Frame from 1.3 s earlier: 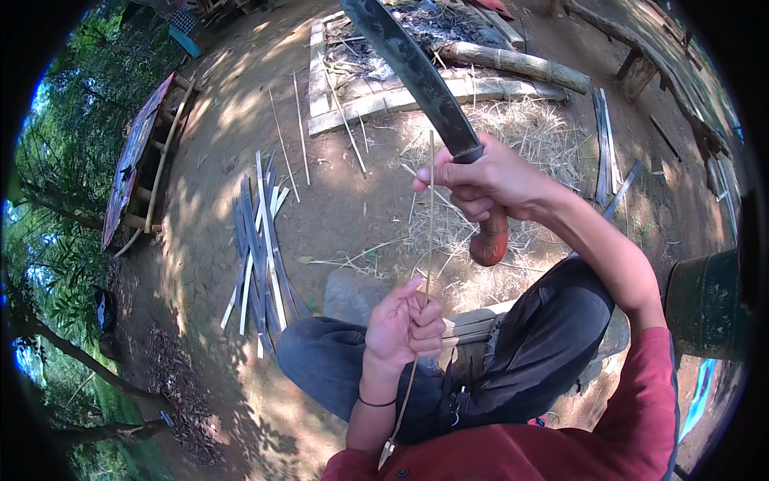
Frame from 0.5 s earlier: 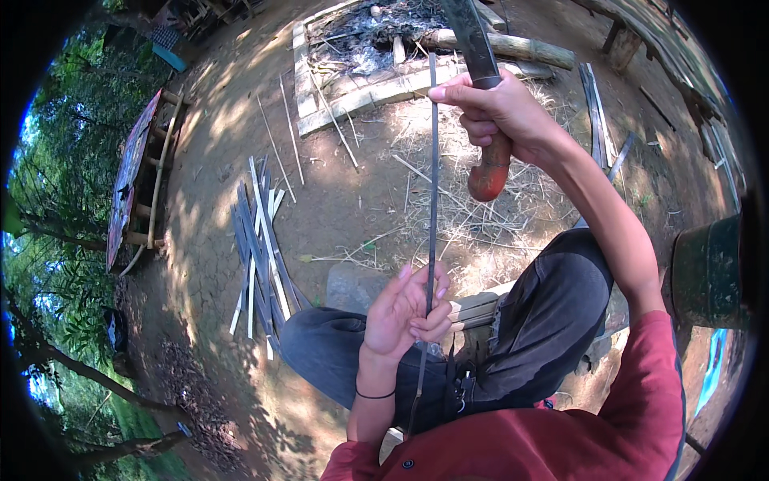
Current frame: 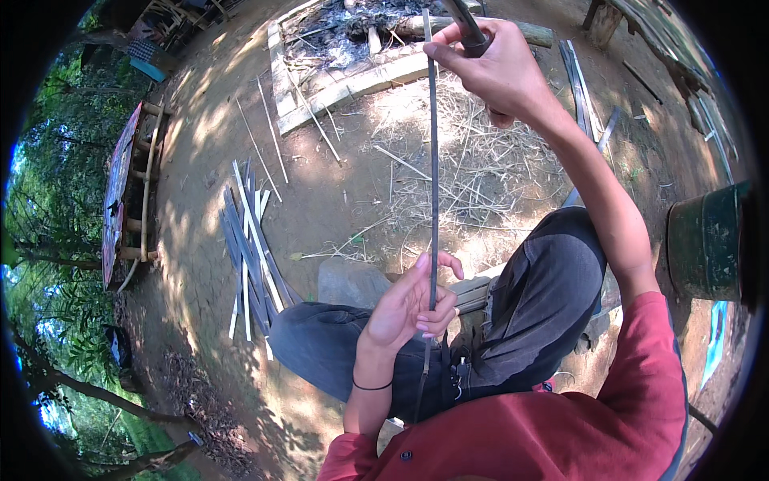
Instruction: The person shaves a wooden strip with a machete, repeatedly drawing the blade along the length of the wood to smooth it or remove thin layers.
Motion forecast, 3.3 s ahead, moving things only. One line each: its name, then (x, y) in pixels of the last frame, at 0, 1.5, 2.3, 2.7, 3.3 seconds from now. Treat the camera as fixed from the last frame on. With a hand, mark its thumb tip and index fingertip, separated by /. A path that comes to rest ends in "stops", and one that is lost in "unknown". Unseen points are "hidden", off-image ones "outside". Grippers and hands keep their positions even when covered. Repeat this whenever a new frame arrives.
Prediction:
machete with red handle: (464, 22) (479, 17) (385, 77) (405, 79) (341, 215)
thin wooden strip: (434, 216) (424, 203) (382, 164) (384, 182) (337, 192)
left hand: (418, 252)/(458, 279) (411, 252)/(432, 272) (377, 191)/(403, 212) (381, 195)/(408, 216) (343, 208)/(361, 231)
right hand: (431, 48)/(440, 53) (449, 36)/(436, 45) (387, 154)/(398, 157) (386, 147)/(390, 151) (410, 209)/(405, 195)

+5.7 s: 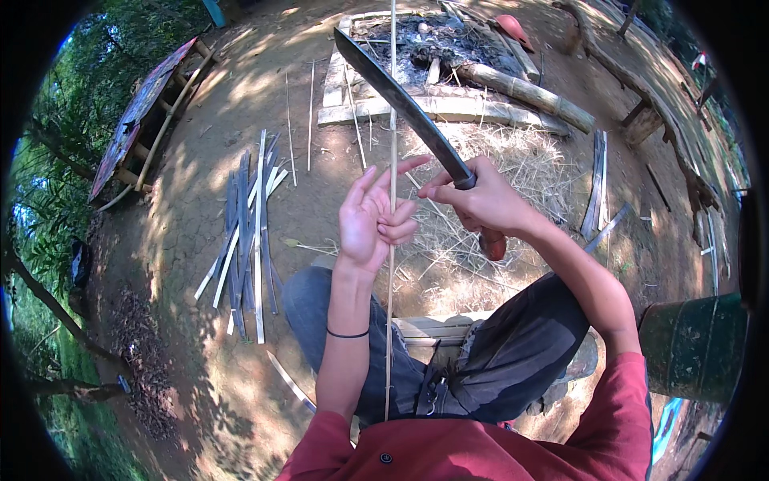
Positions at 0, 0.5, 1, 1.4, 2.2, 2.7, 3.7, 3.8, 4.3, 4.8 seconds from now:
machete with red handle: (433, 138) (414, 148) (427, 145) (453, 126) (491, 82) (495, 83) (384, 205) (386, 208) (473, 81) (421, 122)
thin wooden strip: (393, 198) (338, 127) (359, 127) (375, 131) (261, 102) (432, 167) (413, 182) (412, 183) (400, 205) (396, 196)
left hand: (369, 165)/(424, 163) (291, 88)/(322, 60) (196, 83)/(192, 68) (308, 93)/(310, 89) (265, 122)/(273, 132) (435, 192)/(444, 191) (409, 206)/(416, 220) (407, 205)/(411, 218) (390, 215)/(395, 239) (397, 208)/(409, 227)
right hand: (430, 195)/(432, 201) (406, 221)/(413, 227) (441, 204)/(448, 204) (460, 196)/(461, 197) (498, 128)/(494, 123) (453, 138)/(448, 147) (449, 220)/(456, 203) (448, 217)/(456, 202) (495, 137)/(501, 143) (470, 173)/(470, 175)

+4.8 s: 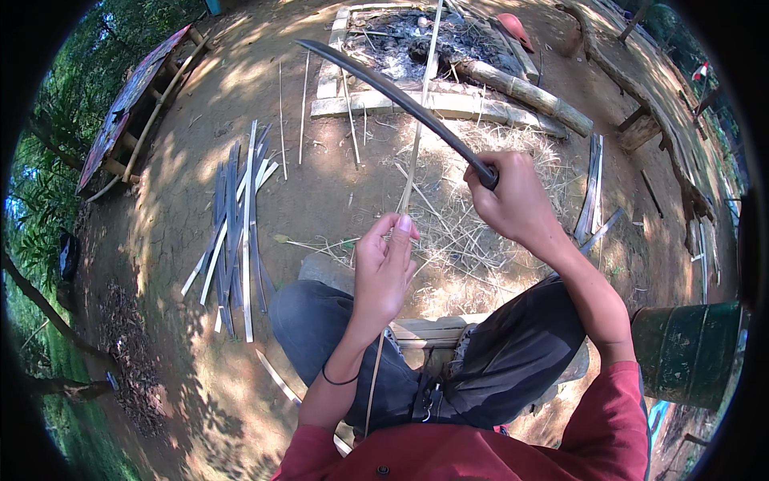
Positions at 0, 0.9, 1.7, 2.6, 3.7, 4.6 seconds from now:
machete with red handle: (433, 124) (405, 180) (448, 119) (564, 115) (538, 132) (415, 199)
thin wooden strip: (405, 204) (404, 203) (397, 207) (430, 237) (459, 244) (440, 231)
left hand: (406, 218)/(417, 238) (401, 208)/(405, 224) (390, 220)/(399, 252) (409, 301)/(411, 325) (431, 319)/(433, 335) (439, 226)/(450, 252)
right hand: (483, 182)/(482, 183) (464, 192)/(470, 187) (490, 178)/(489, 181) (555, 143)/(550, 149) (500, 157)/(506, 166) (490, 231)/(486, 220)

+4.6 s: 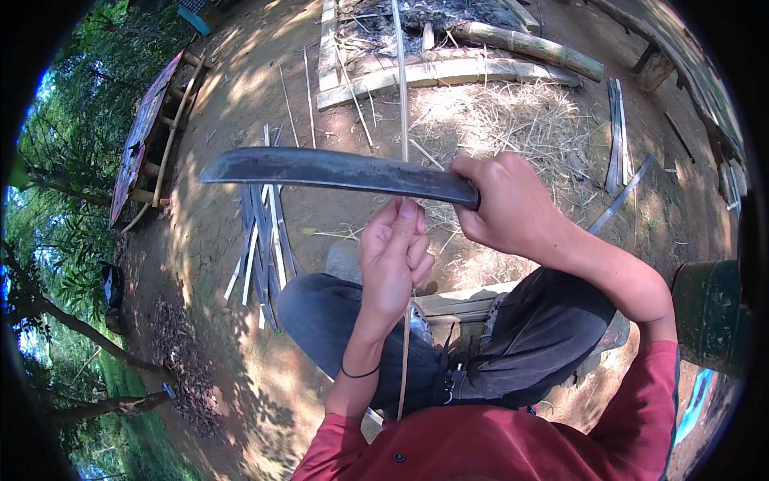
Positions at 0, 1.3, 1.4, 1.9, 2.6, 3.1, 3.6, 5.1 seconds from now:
machete with red handle: (382, 177) (390, 191) (392, 186) (490, 53) (390, 207) (506, 65) (489, 73) (510, 58)
thin wooden strip: (406, 204) (393, 210) (394, 205) (408, 205) (398, 184) (423, 212) (443, 215) (418, 214)
left hand: (403, 200)/(422, 224) (393, 211)/(403, 242) (394, 203)/(402, 234) (402, 227)/(406, 255) (393, 219)/(396, 251) (412, 246)/(414, 281) (430, 244)/(451, 274) (416, 265)/(422, 287)
right hand: (469, 195)/(465, 183) (455, 201)/(463, 186) (456, 186)/(465, 175) (512, 97)/(518, 107) (458, 215)/(463, 203) (508, 100)/(509, 110) (457, 115)/(450, 124) (516, 94)/(515, 98)

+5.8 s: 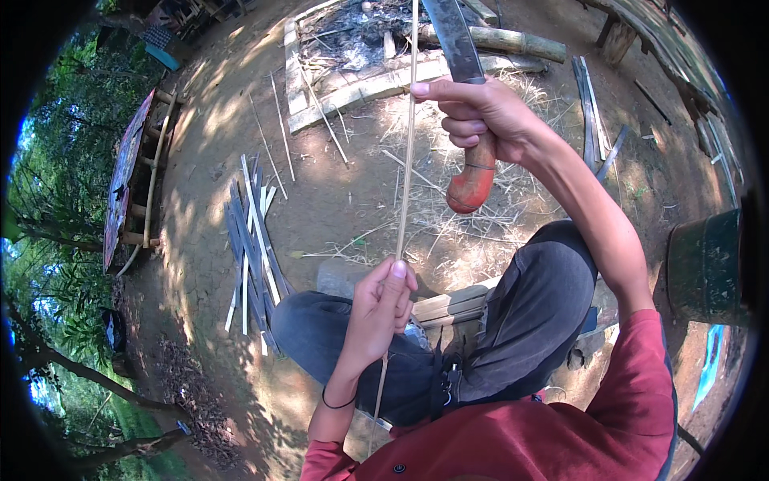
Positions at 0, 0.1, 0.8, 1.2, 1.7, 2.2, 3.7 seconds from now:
machete with red handle: (463, 60) (462, 60) (377, 132) (367, 215) (462, 65) (389, 146) (436, 90)
thin wooden strip: (405, 204) (404, 206) (362, 206) (379, 228) (411, 237) (389, 218) (420, 237)
left hand: (398, 263)/(414, 288) (397, 260)/(419, 286) (361, 210)/(382, 239) (377, 215)/(385, 250) (408, 238)/(409, 268) (388, 218)/(400, 245) (415, 234)/(434, 261)
right hand: (422, 95)/(426, 106) (417, 98)/(424, 111) (428, 170)/(433, 169) (426, 212)/(432, 203) (486, 102)/(502, 112) (439, 165)/(450, 168) (420, 143)/(424, 154)

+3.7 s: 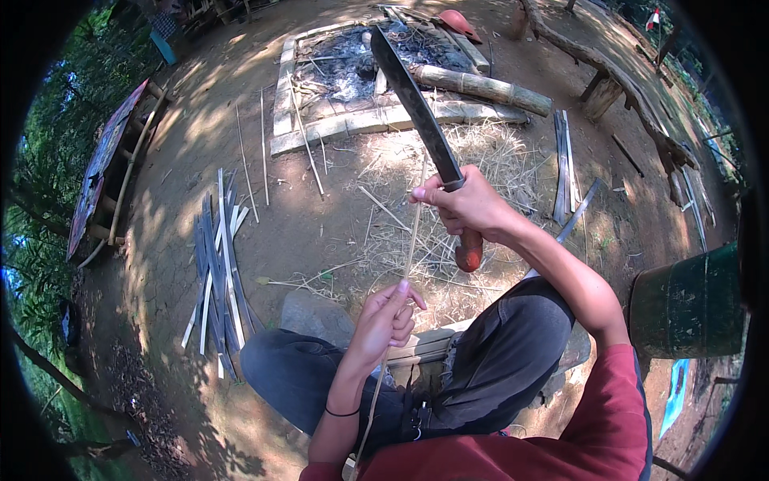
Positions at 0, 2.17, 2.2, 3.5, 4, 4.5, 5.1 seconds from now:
machete with red handle: (437, 144) (434, 163) (435, 162) (442, 134) (425, 132) (355, 233) (382, 188)
thin wooden strip: (404, 284) (392, 317) (392, 317) (365, 311) (341, 254) (343, 256) (349, 285)
left hand: (398, 281)/(414, 308) (383, 321)/(401, 341) (382, 319)/(398, 338) (360, 326)/(367, 349) (337, 280)/(349, 305) (339, 256)/(351, 283) (351, 287)/(359, 315)
right hand: (415, 194)/(416, 204) (411, 205)/(411, 213) (413, 206)/(411, 213) (461, 164)/(467, 166) (443, 177)/(438, 180) (415, 247)/(414, 240) (436, 208)/(441, 207)

